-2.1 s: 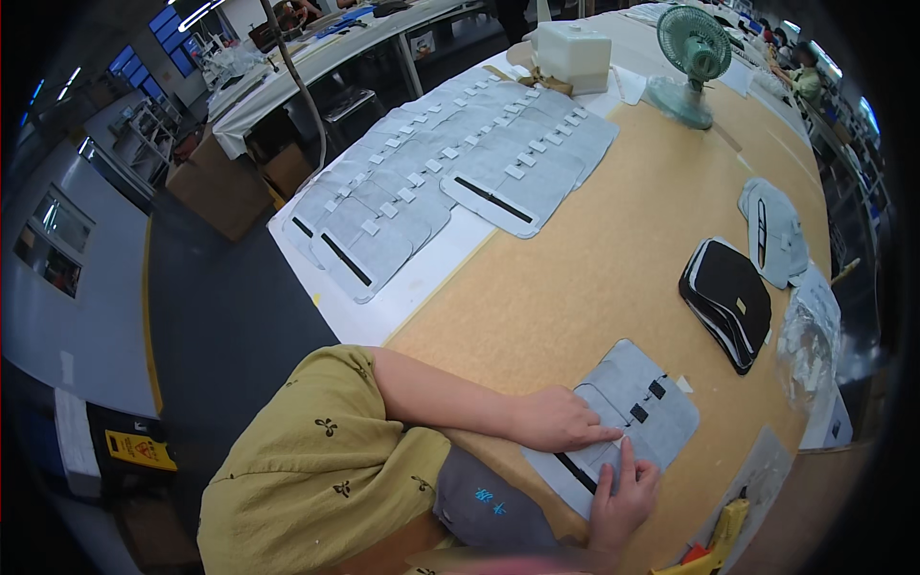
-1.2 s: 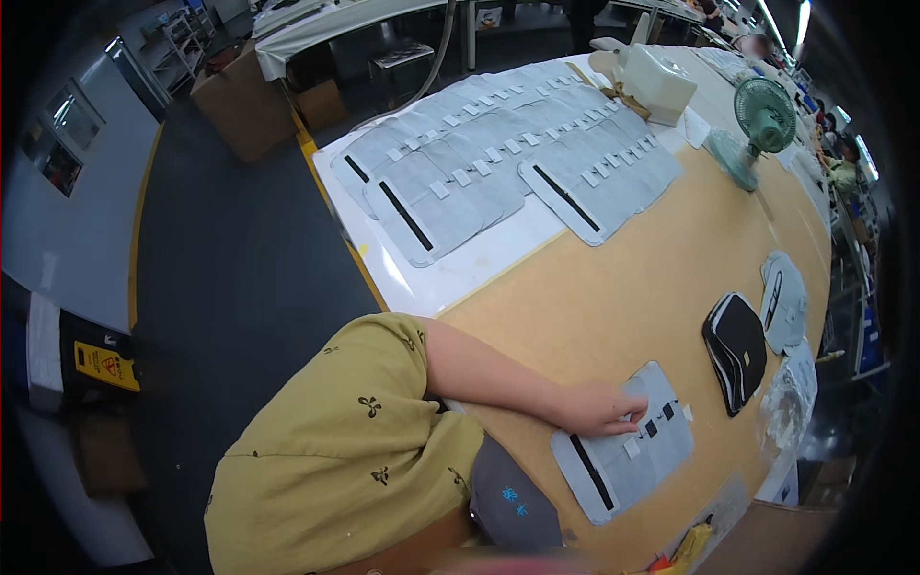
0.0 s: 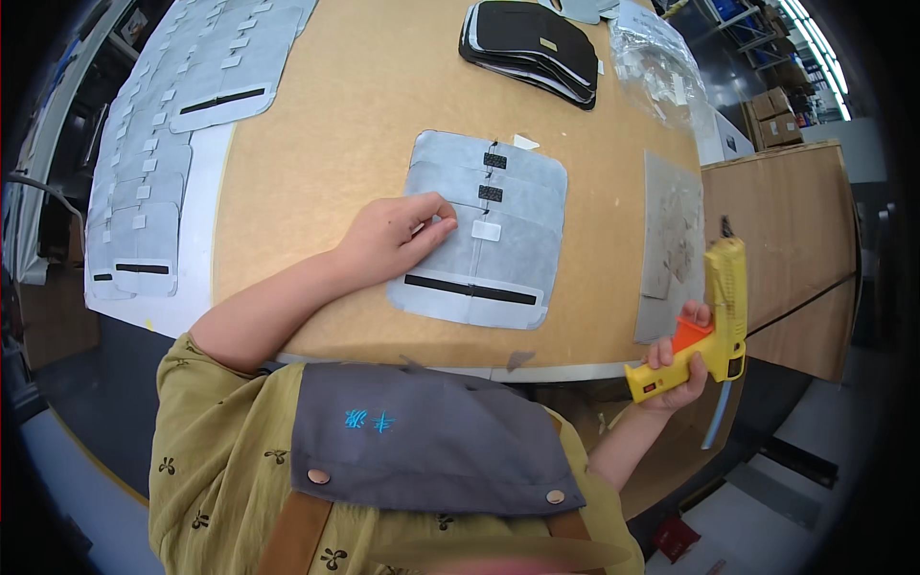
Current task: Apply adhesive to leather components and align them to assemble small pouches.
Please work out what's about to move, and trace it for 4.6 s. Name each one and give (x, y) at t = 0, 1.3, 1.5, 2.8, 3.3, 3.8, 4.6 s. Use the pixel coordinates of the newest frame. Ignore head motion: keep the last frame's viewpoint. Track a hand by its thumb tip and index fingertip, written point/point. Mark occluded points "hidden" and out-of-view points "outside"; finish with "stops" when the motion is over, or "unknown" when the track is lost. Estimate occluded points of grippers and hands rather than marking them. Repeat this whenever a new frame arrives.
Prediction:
yellow hot glue gun: (719, 323) (589, 255) (584, 253) (593, 258) (581, 243) (586, 259) (579, 247)
left hand: (448, 228)/(447, 223) (420, 218)/(432, 180) stops
right hand: (705, 359)/(704, 319) (583, 299)/(577, 262) (580, 298)/(574, 261) (591, 299)/(583, 269) (580, 286)/(573, 258) (587, 300)/(578, 273) (578, 286)/(569, 261)

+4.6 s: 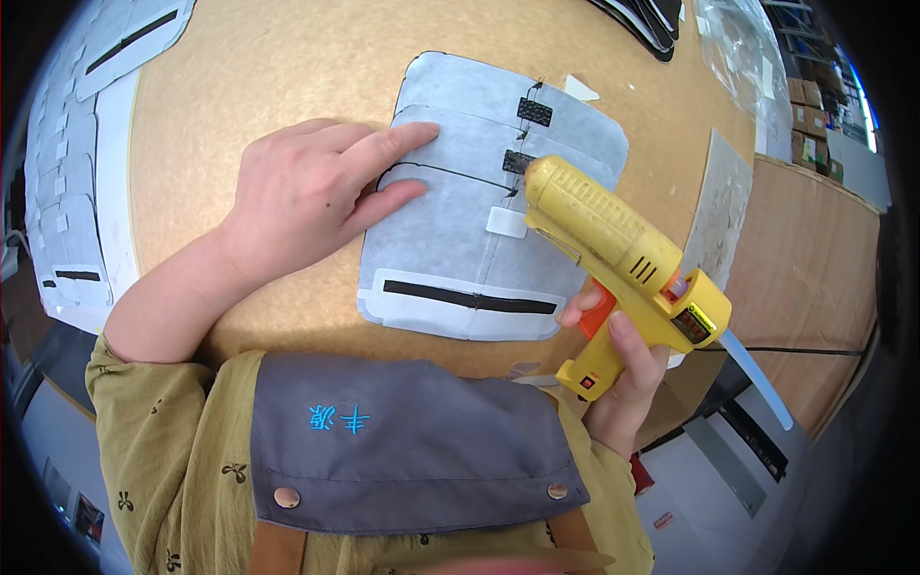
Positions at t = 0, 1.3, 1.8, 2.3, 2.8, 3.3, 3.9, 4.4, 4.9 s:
yellow hot glue gun: (627, 259) (631, 257) (637, 272) (630, 261) (641, 262) (642, 272) (626, 271) (631, 277) (637, 276)
right hand: (617, 319)/(607, 266) (621, 319)/(611, 265) (621, 330)/(618, 275) (618, 322)/(614, 267) (632, 318)/(616, 273) (633, 327)/(616, 282) (610, 330)/(606, 277) (623, 332)/(608, 288) (627, 332)/(610, 287)

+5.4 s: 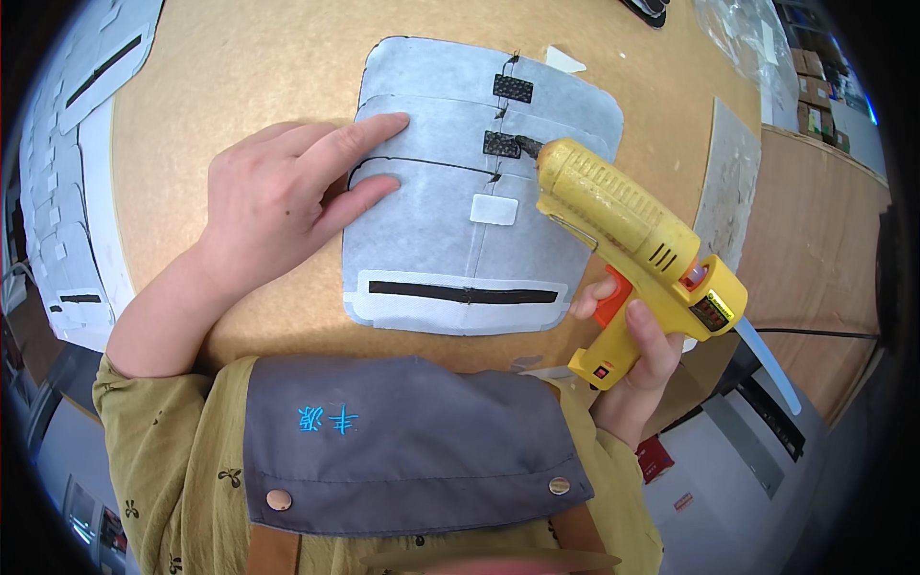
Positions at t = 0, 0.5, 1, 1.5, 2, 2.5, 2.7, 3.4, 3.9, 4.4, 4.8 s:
yellow hot glue gun: (644, 246) (703, 278) (722, 268) stops
bunch of small white tabs: hidden hidden (228, 129) (373, 294) (465, 343) (467, 308) (444, 276) (430, 290) (393, 258) (394, 151) (418, 191)
small white rectangular tab: hidden hidden hidden hidden hidden hidden (486, 331) (491, 293) (527, 224) (497, 143) (499, 142)
left hand: (374, 179)/(404, 121) (383, 175)/(405, 122) (248, 161)/(262, 77) (371, 339)/(433, 223) (449, 376)/(510, 277) (448, 347)/(513, 249) (457, 299)/(501, 257) (477, 313)/(469, 299) (433, 270)/(421, 281) (427, 161)/(421, 134) (437, 172)/(486, 147)
right hand: (631, 308)/(621, 253) (688, 306)/(659, 275) (729, 274)/(715, 246) (699, 334)/(703, 325) (486, 344)/(514, 337) (496, 327)/(519, 328) (501, 326)/(527, 324) (496, 315)/(509, 293) (540, 236)/(549, 237) (517, 149)/(522, 156) (518, 149)/(525, 154)

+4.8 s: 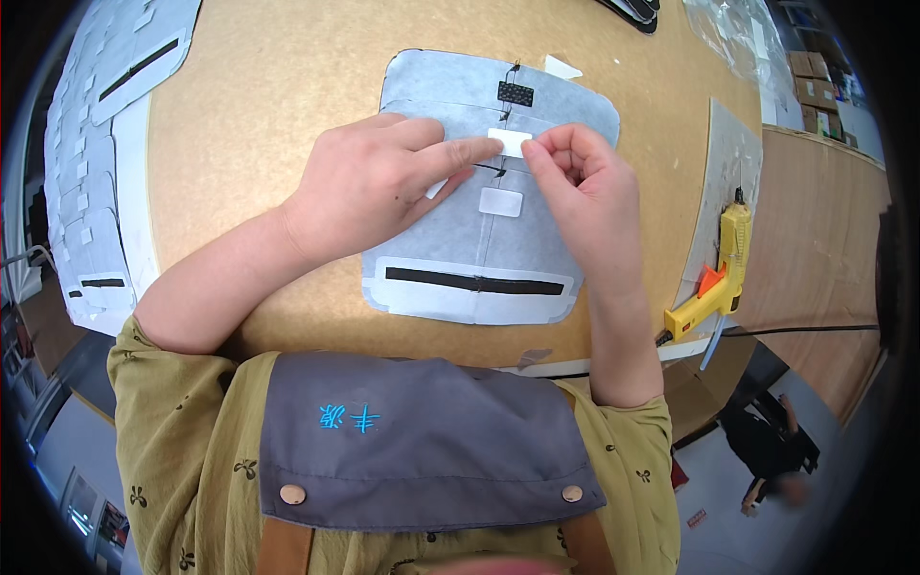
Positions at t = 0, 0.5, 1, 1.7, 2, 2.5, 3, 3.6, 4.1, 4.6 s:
yellow hot glue gun: (730, 266) (730, 266) (730, 266) (730, 266) (730, 266) (730, 266) (724, 264) (718, 262) (734, 278) (876, 321)
left hand: (453, 172)/(497, 148) (452, 176)/(503, 153) (456, 173)/(502, 146) (453, 171)/(499, 149) (451, 163)/(499, 118) (448, 169)/(505, 141) (452, 166)/(502, 133) (412, 118)/(442, 81) (339, 95)/(401, 85) (474, 403)/(443, 380)
right hand: (527, 151)/(533, 156) (522, 210)/(536, 165) (513, 204)/(527, 153) (513, 202)/(520, 159) (518, 195)/(542, 140) (512, 197)/(531, 142) (518, 191)/(529, 141) (686, 275)/(697, 294) (705, 291)/(705, 280) (858, 365)/(867, 301)

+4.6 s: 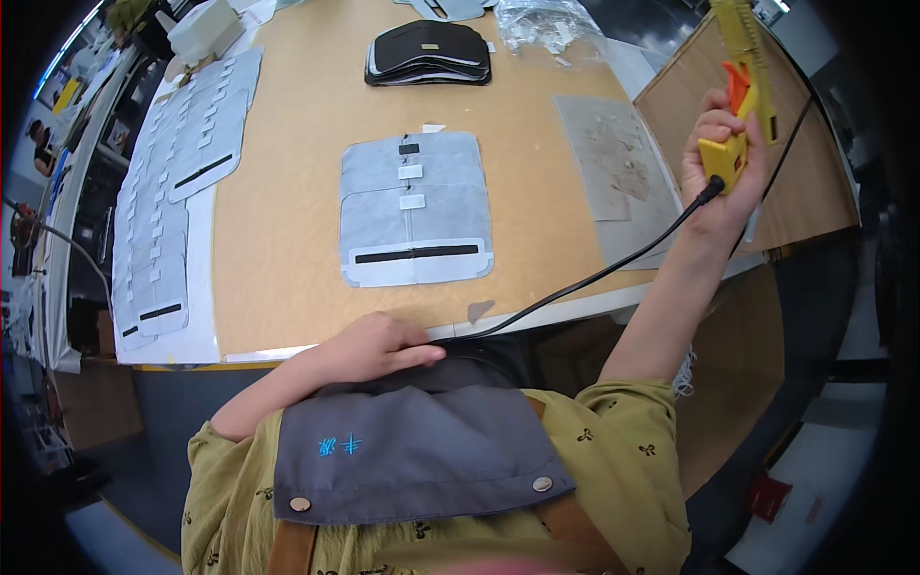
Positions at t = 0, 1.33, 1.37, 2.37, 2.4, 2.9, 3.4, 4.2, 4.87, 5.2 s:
yellow hot glue gun: (749, 86) (544, 148) (528, 150) (500, 155) (502, 155) (505, 154) (505, 154) (518, 162) (512, 155) (519, 163)
left hand: (440, 357)/(420, 359) (357, 189)/(365, 166) stops
right hand: (752, 119)/(723, 87) (549, 189)/(547, 158) (535, 192)/(531, 164) (500, 183)/(504, 169) (500, 182)/(506, 171) (506, 185)/(506, 166) (507, 185)/(508, 168) (517, 189)/(521, 179) (511, 183)/(514, 175) (519, 191)/(521, 180)

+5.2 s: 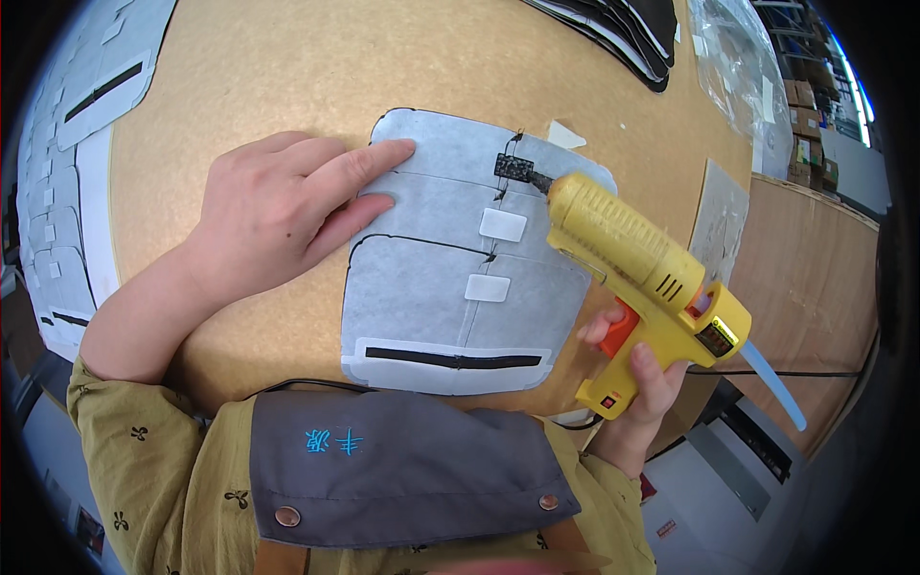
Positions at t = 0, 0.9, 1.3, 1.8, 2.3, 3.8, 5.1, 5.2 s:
yellow hot glue gun: (650, 277) (640, 276) (648, 282) (642, 262) (652, 271) (653, 271) (716, 316) (712, 309)
bunch of small white tabs: hidden hidden hidden hidden hidden hidden (376, 251) (379, 271)
right hand: (637, 348)/(633, 289) (630, 349)/(624, 287) (637, 353)/(626, 297) (632, 336)/(621, 277) (640, 341)/(627, 289) (639, 343)/(628, 289) (720, 335)/(708, 310) (716, 326)/(700, 305)

